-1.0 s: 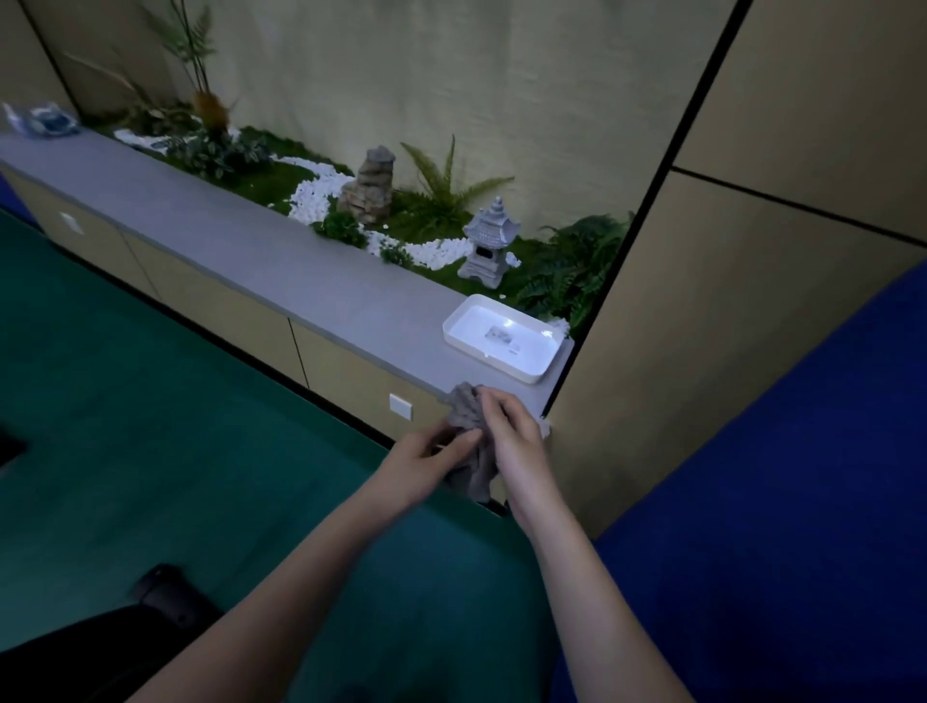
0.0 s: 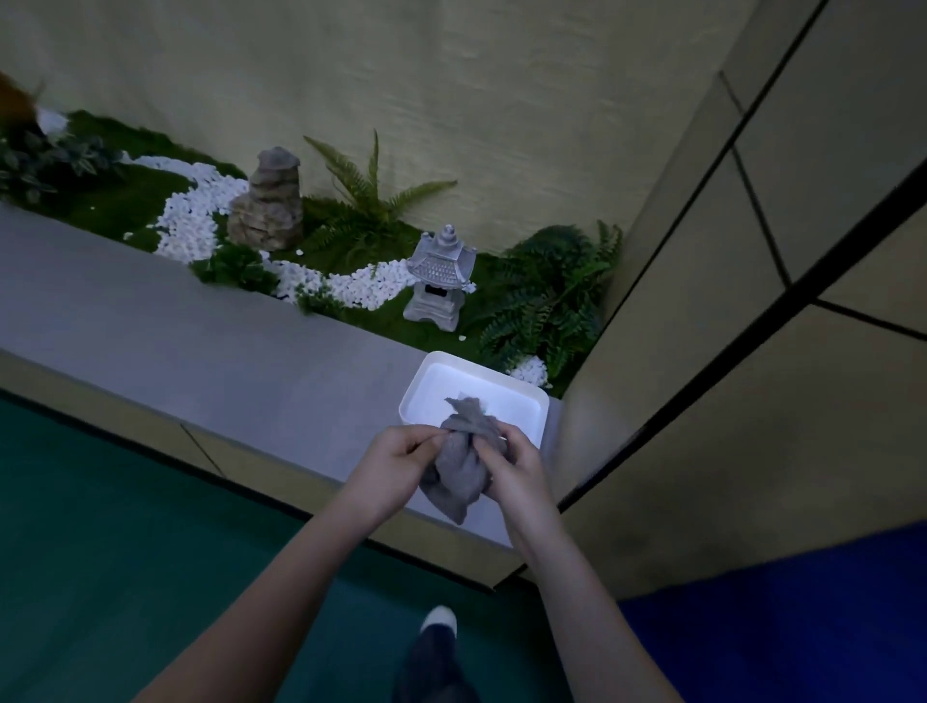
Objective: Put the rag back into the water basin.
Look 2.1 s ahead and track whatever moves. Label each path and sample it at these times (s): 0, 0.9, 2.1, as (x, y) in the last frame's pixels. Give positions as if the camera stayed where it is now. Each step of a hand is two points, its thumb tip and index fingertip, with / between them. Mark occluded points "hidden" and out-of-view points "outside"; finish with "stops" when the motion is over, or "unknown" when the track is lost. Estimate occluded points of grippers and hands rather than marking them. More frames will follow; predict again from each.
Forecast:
gray rag: (461, 459) (462, 335) (474, 393)
left hand: (436, 436)/(460, 447) (440, 317)/(454, 320) (465, 377)/(461, 376)
right hand: (473, 434)/(473, 424) (492, 334)/(456, 348) (495, 399)/(488, 380)

